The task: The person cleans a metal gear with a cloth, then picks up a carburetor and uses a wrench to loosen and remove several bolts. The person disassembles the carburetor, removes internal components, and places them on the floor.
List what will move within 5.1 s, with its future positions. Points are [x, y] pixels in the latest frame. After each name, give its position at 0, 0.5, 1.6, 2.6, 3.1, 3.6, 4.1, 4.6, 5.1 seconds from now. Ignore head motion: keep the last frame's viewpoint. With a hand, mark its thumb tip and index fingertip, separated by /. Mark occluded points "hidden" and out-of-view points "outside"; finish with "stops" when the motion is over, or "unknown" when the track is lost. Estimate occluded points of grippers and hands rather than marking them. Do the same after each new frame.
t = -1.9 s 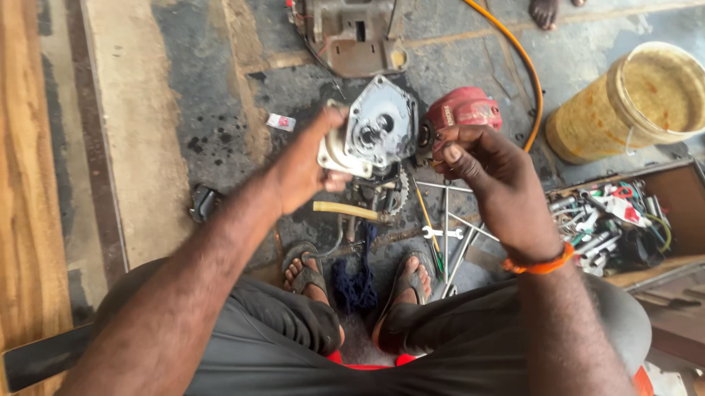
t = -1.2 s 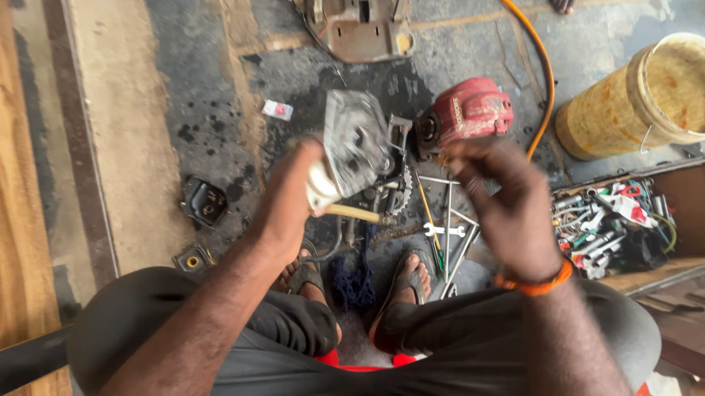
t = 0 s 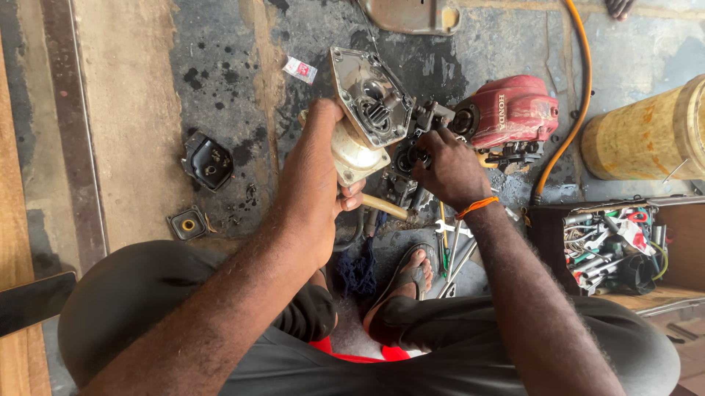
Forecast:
metal gear housing cover: [366, 114] [370, 112] [372, 114] [378, 104] [374, 117] [386, 144] [405, 159] [416, 169] [410, 172]
left hand: [333, 109]/[363, 134] [339, 103]/[368, 134] [341, 104]/[371, 135] [346, 97]/[377, 131] [344, 111]/[371, 142] [358, 134]/[381, 159] [379, 149]/[400, 166] [423, 179]/[397, 156] [420, 172]/[388, 159]
right hand: [418, 167]/[425, 146] [498, 101]/[509, 67] [418, 162]/[418, 146] [492, 81]/[488, 59] [506, 150]/[499, 141] [546, 149]/[523, 146] [494, 166]/[474, 157] [435, 211]/[425, 202] [425, 225]/[435, 197]

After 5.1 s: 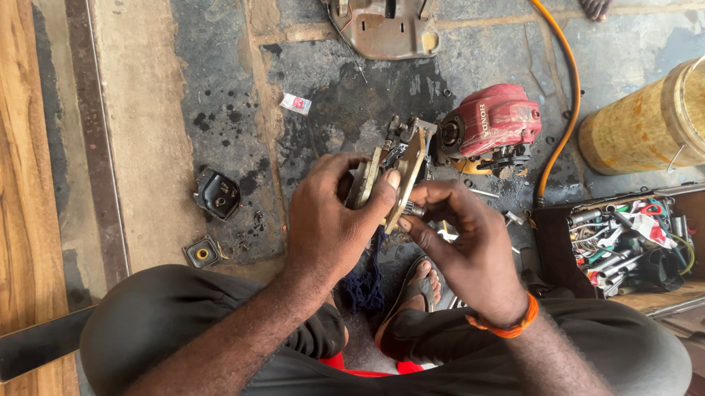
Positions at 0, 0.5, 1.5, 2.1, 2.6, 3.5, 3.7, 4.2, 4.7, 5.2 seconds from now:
metal gear housing cover: [390, 183] [389, 181] [175, 85] [235, 158] [276, 140] [294, 160] stops
left hand: [393, 180]/[368, 173] [394, 182]/[370, 172] [105, 82]/[196, 91] [230, 147]/[231, 172] [289, 159]/[259, 147] [248, 154]/[250, 151] [240, 162]/[245, 153] [232, 158]/[227, 160] [215, 112]/[200, 102] [384, 136]/[355, 80]
right hand: [407, 229]/[413, 202] [408, 229]/[417, 206] [619, 148]/[585, 140] [517, 252]/[508, 215] [525, 233]/[517, 204] [555, 251]/[547, 223] [561, 251]/[554, 226] [572, 248]/[562, 223] [441, 289]/[444, 254] [350, 291]/[354, 269]

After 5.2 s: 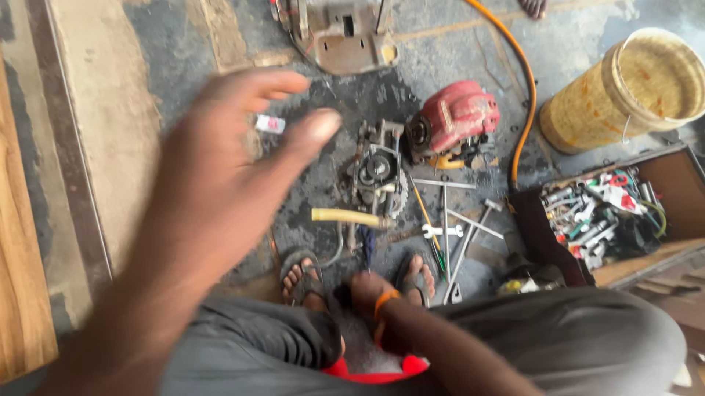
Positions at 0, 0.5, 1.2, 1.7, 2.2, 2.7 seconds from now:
dark blue cloth rag: [355, 288] [388, 218] [221, 125] [243, 125] [249, 122] [249, 117]
left hand: [337, 122]/[308, 80] [351, 168]/[378, 197] [168, 52]/[194, 74] [194, 61]/[219, 112] [203, 51]/[226, 110] [205, 47]/[228, 101]
right hand: [347, 299]/[348, 277] [397, 230]/[379, 200] [404, 156]/[414, 153] [404, 173]/[411, 170] [415, 172]/[419, 178] [397, 140]/[393, 124]

